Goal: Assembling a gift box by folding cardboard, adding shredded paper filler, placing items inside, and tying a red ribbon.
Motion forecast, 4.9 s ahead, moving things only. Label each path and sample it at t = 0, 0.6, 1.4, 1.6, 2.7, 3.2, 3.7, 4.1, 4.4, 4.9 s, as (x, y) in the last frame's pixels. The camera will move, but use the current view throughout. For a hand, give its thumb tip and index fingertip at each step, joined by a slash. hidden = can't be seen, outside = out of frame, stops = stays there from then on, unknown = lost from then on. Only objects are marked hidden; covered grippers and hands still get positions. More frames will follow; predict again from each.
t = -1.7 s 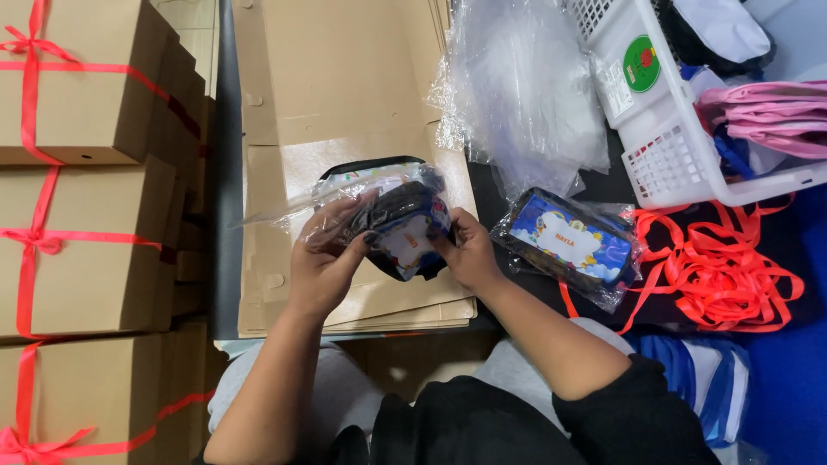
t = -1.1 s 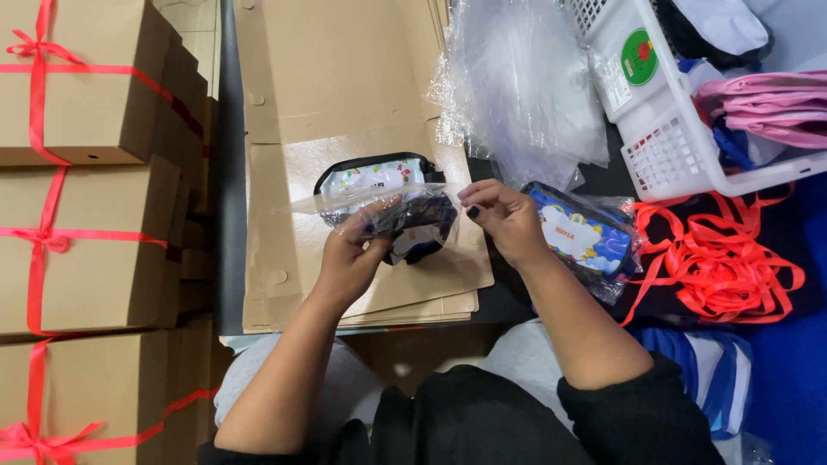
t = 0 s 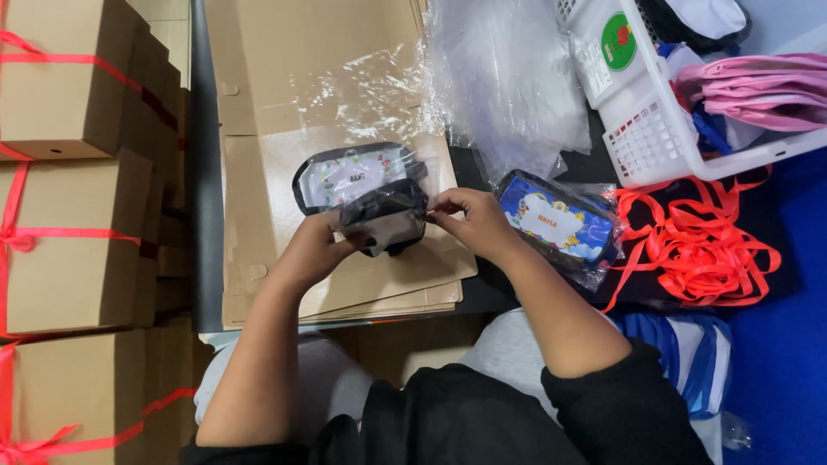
blue printed pencil case: (385, 220) (371, 201) (362, 159) (376, 161) (394, 166) (390, 163) (383, 165) (354, 164) (376, 207) (385, 216)
clear plastic bag: (372, 149) (356, 154) (362, 159) (376, 165) (394, 170) (389, 163) (383, 165) (354, 164) (376, 207) (385, 216)
left hand: (362, 243)/(365, 234) (354, 202)/(354, 195) (367, 202)/(377, 201) (380, 205)/(391, 205) (377, 229)/(340, 169) (386, 204)/(378, 216) (380, 208)/(355, 189) (376, 214)/(357, 195) (383, 226)/(373, 211) (358, 219)/(334, 183)
right hand: (431, 217)/(432, 209) (426, 226)/(419, 218) (413, 226)/(415, 198) (423, 208)/(423, 194) (433, 207)/(438, 210) (426, 204)/(430, 206) (413, 201)/(429, 195) (419, 223)/(438, 193) (423, 216)/(418, 205) (419, 197)/(431, 154)

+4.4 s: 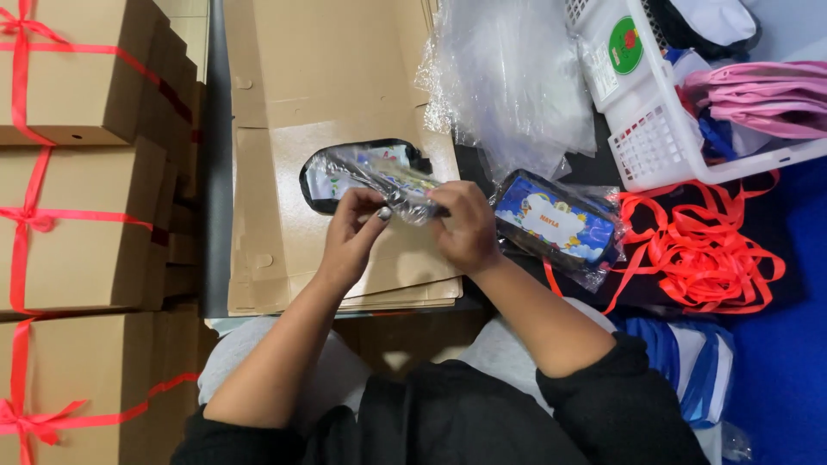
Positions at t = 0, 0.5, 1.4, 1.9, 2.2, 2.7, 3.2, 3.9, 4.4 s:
blue printed pencil case: (385, 183) (393, 199) (397, 173) (409, 207) (531, 211) (600, 242) stops
clear plastic bag: (385, 183) (393, 199) (397, 173) (409, 207) (531, 211) (600, 242) stops
left hand: (390, 215)/(381, 200) (366, 210)/(343, 174) (387, 207)/(367, 169) (370, 193)/(380, 179) (367, 193)/(373, 168) (387, 212)/(397, 202) (391, 212)/(398, 199) (396, 217)/(400, 161) (397, 229)/(418, 181)
right hand: (430, 207)/(425, 196) (426, 190)/(439, 147) (402, 213)/(399, 166) (414, 204)/(404, 180) (539, 169)/(527, 159) (555, 154)/(576, 108) (577, 129)/(575, 123) (448, 207)/(446, 172) (493, 166)/(489, 160)

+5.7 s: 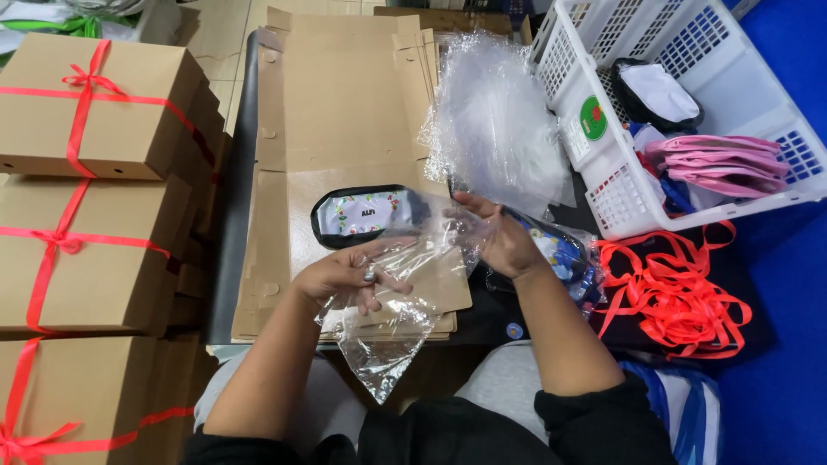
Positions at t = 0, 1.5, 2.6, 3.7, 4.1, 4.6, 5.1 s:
black and white ALFI pencil case: (367, 214) (367, 214) (367, 214) (392, 263) (389, 270) (395, 246) (394, 237)
clear plastic bag: (401, 297) (438, 320) (374, 209) (328, 198) (333, 202) (351, 205) (340, 196)
left hand: (369, 275)/(404, 240) (417, 304)/(442, 293) (397, 249)/(381, 216) (319, 205)/(325, 197) (323, 203)/(338, 196) (338, 212)/(352, 199) (376, 251)/(375, 211)
right hand: (501, 200)/(457, 195) (479, 236)/(458, 258) (460, 214)/(460, 219) (410, 278)/(412, 230) (404, 269)/(411, 243) (431, 236)/(425, 240) (441, 242)/(423, 217)

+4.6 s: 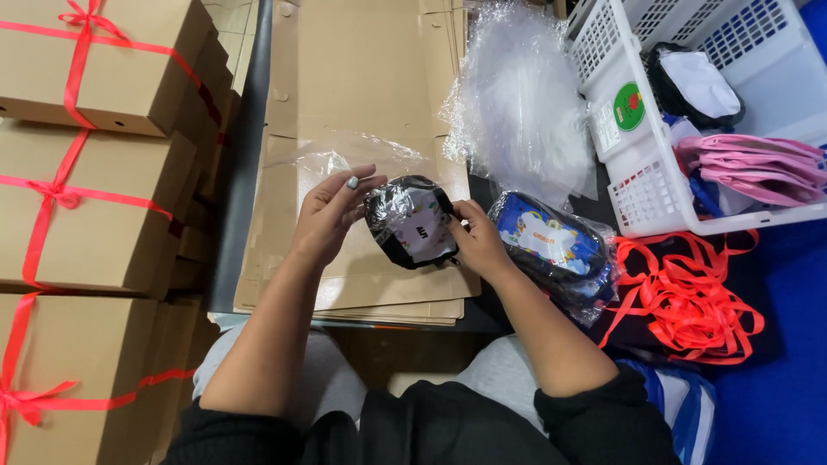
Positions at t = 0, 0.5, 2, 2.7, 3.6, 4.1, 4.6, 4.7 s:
black and white ALFI pencil case: (410, 222) (413, 213) (384, 156) (406, 190) (421, 197) (412, 211) (400, 205) (399, 201)
clear plastic bag: (368, 174) (358, 164) (377, 148) (403, 190) (417, 202) (410, 206) (399, 203) (399, 200)
left hand: (354, 181)/(370, 168) (392, 227)/(395, 184) (402, 233)/(400, 219) (399, 219)/(397, 206) (424, 293)/(391, 176) (389, 242)/(395, 217) (378, 246)/(376, 250) (379, 246)/(376, 247)
right hand: (447, 215)/(440, 219) (460, 223)/(443, 195) (458, 213)/(460, 221) (415, 270)/(421, 266) (450, 224)/(458, 226) (439, 226)/(448, 233) (429, 235)/(436, 238) (425, 234)/(434, 237)

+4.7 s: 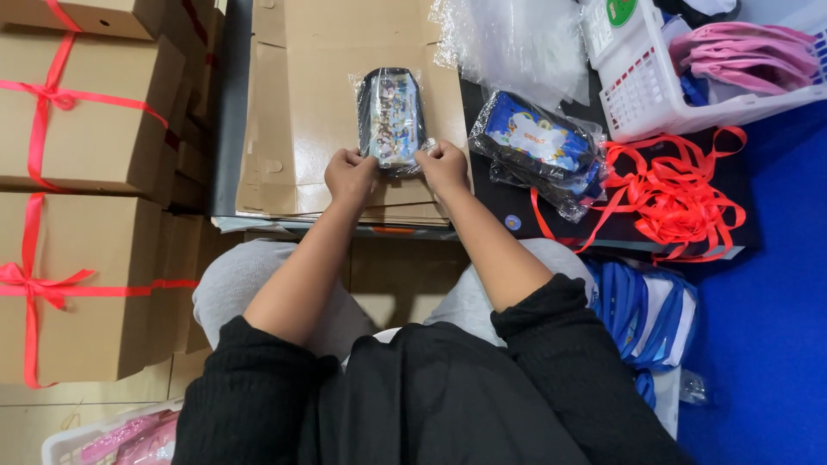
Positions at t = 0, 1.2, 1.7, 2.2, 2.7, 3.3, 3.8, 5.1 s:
black and white ALFI pencil case: (392, 119) (378, 105) (383, 127) (386, 129) (386, 131) (393, 134) (585, 151) (547, 151)
clear plastic bag: (392, 121) (378, 105) (383, 127) (386, 129) (386, 131) (393, 134) (585, 151) (547, 151)
left hand: (374, 167)/(371, 168) (352, 108)/(319, 76) (347, 130)/(338, 104) (383, 140)/(371, 107) (380, 145)/(371, 113) (362, 111)/(367, 95) (560, 155)/(588, 120) (571, 138)/(598, 115)
right hand: (420, 158)/(428, 161) (428, 121)/(443, 94) (424, 135)/(436, 98) (401, 140)/(402, 103) (400, 140)/(402, 106) (410, 182)/(404, 105) (568, 191)/(603, 125) (536, 184)/(567, 122)

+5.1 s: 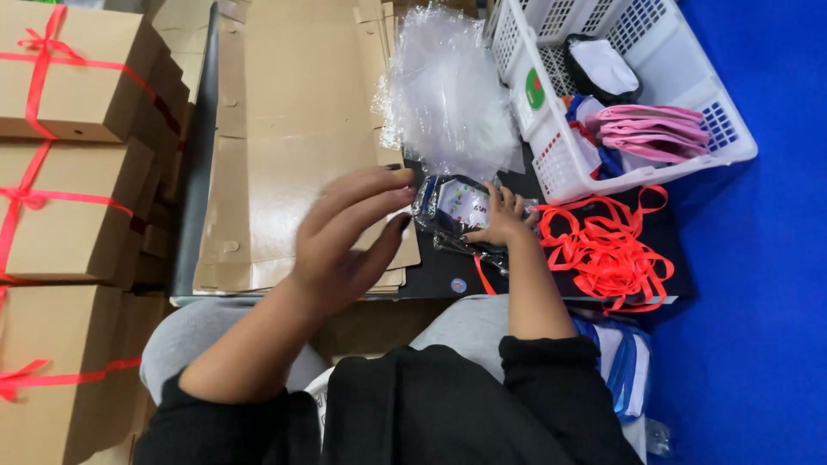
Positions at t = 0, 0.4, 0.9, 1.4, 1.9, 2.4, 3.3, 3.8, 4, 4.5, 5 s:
black and white ALFI pencil case: (468, 207) (471, 205) (471, 209) (466, 199) (485, 207) stops
clear plastic bag: (468, 207) (469, 205) (469, 209) (464, 200) (485, 207) stops
flat brown cardboard box blank: (304, 134) (304, 134) (304, 134) (304, 134) (304, 134) (304, 134) (305, 148) (289, 142) (296, 141) (303, 148) (301, 155)
left hand: (406, 210)/(413, 193) (296, 240)/(290, 225) (243, 258)/(233, 253) (297, 261)/(283, 256) (327, 222)/(334, 210) (366, 284)/(370, 246) (338, 242)/(345, 233) (345, 261)/(353, 227) (352, 266)/(364, 235) (360, 252)/(358, 242) (364, 256)/(360, 231)
right hand: (465, 236)/(488, 179) (464, 236)/(489, 183) (461, 240)/(488, 186) (466, 233)/(478, 177) (387, 233)/(395, 192) (386, 221)/(391, 187) (388, 213)/(403, 200) (363, 222)/(351, 176) (381, 227)/(376, 180) (382, 244)/(392, 228) (376, 241)/(385, 231)

